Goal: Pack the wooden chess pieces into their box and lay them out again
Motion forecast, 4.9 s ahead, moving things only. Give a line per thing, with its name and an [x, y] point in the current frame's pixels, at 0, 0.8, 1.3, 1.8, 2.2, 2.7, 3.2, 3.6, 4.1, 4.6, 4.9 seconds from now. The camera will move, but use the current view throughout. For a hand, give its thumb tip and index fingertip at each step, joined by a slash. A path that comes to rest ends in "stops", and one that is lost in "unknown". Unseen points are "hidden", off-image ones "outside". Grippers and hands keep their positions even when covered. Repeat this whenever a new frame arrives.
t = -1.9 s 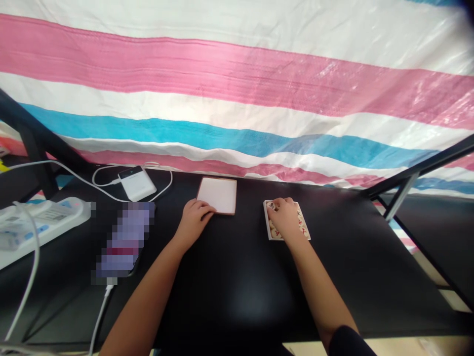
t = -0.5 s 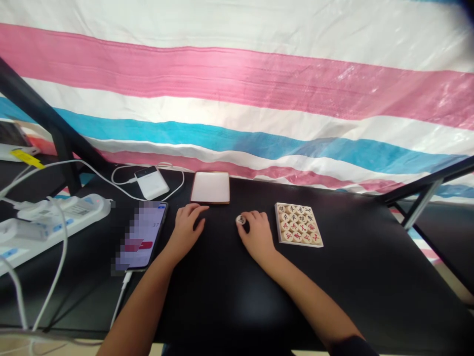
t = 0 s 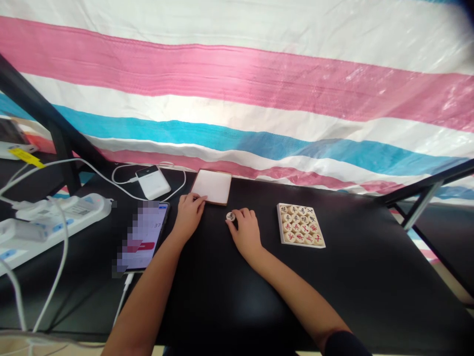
round wooden chess piece: hidden hidden [252, 225] [232, 231] stops
round wooden chess piece: hidden hidden hidden hidden hidden hidden hidden hidden [232, 256] [233, 248] [234, 247]
left hand: [202, 202]/[208, 198] [218, 232]/[220, 232] [218, 233]/[221, 231] [217, 234]/[221, 231] [217, 234]/[221, 232] [218, 233]/[221, 231] [223, 230]/[225, 228] [242, 245]/[247, 236] [233, 266]/[240, 255] [229, 252]/[236, 248] [236, 254]/[238, 248]
right hand: [230, 219]/[231, 214] [292, 208]/[297, 208] [253, 223]/[256, 225] [230, 234]/[235, 232] [230, 231]/[237, 229] [296, 208]/[303, 208] [297, 210]/[302, 210] [287, 218]/[289, 214] [234, 263]/[238, 251] [287, 216]/[286, 211] [286, 215]/[286, 212]

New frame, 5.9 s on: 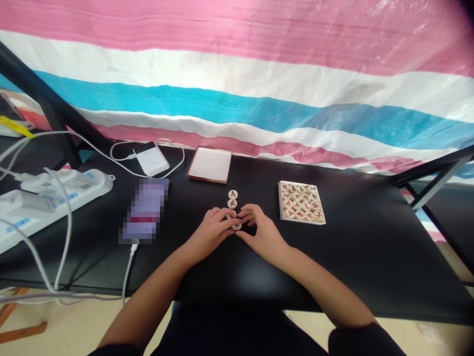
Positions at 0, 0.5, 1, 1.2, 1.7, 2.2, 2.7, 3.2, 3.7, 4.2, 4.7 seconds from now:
round wooden chess piece: hidden hidden hidden hidden hidden hidden hidden hidden [263, 195] [241, 204] [240, 203]
left hand: [234, 230]/[241, 224] [227, 232]/[234, 226] [229, 229]/[231, 220] [228, 229]/[228, 219] [227, 225]/[227, 218] [222, 221]/[224, 215] [221, 220]/[223, 214] [219, 217]/[220, 213] [218, 217]/[221, 214] [217, 216]/[220, 213] [218, 215]/[223, 208]
right hand: [241, 229]/[243, 212] [288, 193]/[289, 191] [285, 192]/[286, 185] [285, 191]/[287, 185] [286, 188]/[289, 187] [242, 195]/[246, 195] [244, 198]/[240, 191] [290, 189]/[295, 190] [265, 193]/[267, 194] [245, 209]/[243, 203] [247, 207]/[239, 202]

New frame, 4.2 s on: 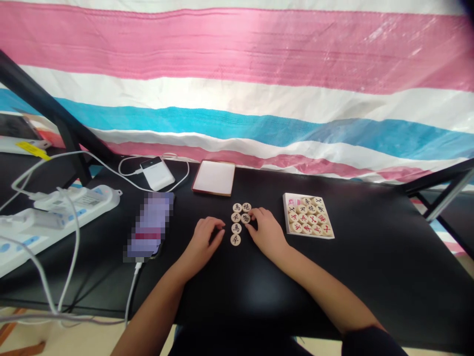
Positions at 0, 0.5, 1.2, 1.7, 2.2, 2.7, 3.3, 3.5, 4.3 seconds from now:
round wooden chess piece: hidden hidden hidden hidden hidden [274, 212] [247, 228] stops
left hand: [222, 232]/[225, 228] [223, 231]/[228, 223] [231, 234]/[237, 223] [232, 239]/[240, 231] [225, 233]/[231, 231] [225, 232]/[231, 231] [227, 235]/[233, 233] [226, 235]/[232, 234] [223, 230]/[228, 230]
right hand: [250, 223]/[248, 217] [252, 221]/[244, 216] [250, 220]/[248, 217] [250, 219]/[245, 217] [299, 209]/[304, 209] [276, 215]/[279, 218] [253, 233]/[248, 226] [250, 232]/[247, 226] [290, 209]/[291, 208]

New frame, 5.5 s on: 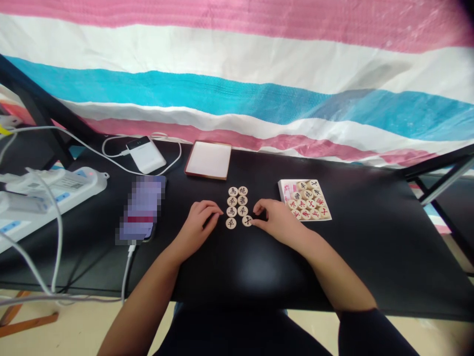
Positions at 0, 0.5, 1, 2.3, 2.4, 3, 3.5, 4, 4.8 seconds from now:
round wooden chess piece: hidden hidden hidden hidden [294, 184] [255, 192] stops
left hand: [217, 216]/[222, 215] [226, 228]/[225, 216] [230, 228]/[227, 221] [222, 219]/[223, 217] stops
right hand: [253, 222]/[254, 215] [248, 230]/[249, 225] [247, 228]/[248, 224] [297, 185]/[302, 184] [290, 187]/[292, 184] [255, 197]/[256, 188] [253, 196]/[254, 188] [312, 182]/[316, 178] [312, 184]/[321, 182]

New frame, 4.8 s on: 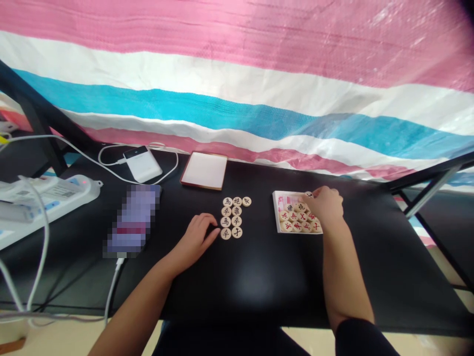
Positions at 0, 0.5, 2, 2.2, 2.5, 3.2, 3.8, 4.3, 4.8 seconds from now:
round wooden chess piece: [309, 195] [256, 202] stops
round wooden chess piece: hidden hidden hidden hidden [290, 194] [245, 213] stops
round wooden chess piece: hidden hidden hidden hidden hidden hidden hidden [276, 207] [258, 213]
right hand: [304, 196]/[312, 194] [257, 205]/[256, 200] [288, 197]/[295, 198] [284, 201]/[289, 199] [284, 197]/[287, 197] [249, 218]/[248, 213] [287, 206]/[292, 205] [275, 206]/[279, 206] [259, 217]/[262, 213]

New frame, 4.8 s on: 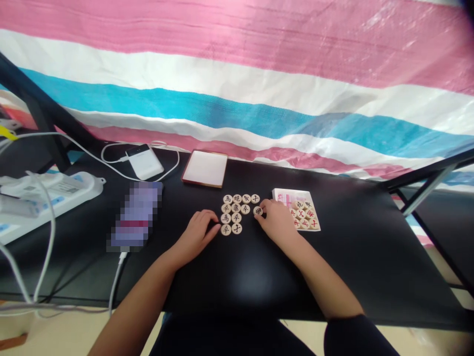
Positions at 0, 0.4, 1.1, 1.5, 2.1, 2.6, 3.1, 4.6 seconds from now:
left hand: [219, 227]/[219, 224] [219, 227]/[219, 224] [229, 228]/[237, 211] [230, 229]/[239, 211] [234, 230]/[242, 212] [226, 231]/[231, 209] [227, 235]/[222, 222] [226, 234]/[221, 228]
right hand: [259, 215]/[261, 210] [259, 213]/[257, 207] [245, 207]/[250, 189] [256, 210]/[261, 201] [252, 214]/[259, 210] [256, 213]/[260, 208] [245, 228]/[249, 226] [255, 217]/[257, 219]

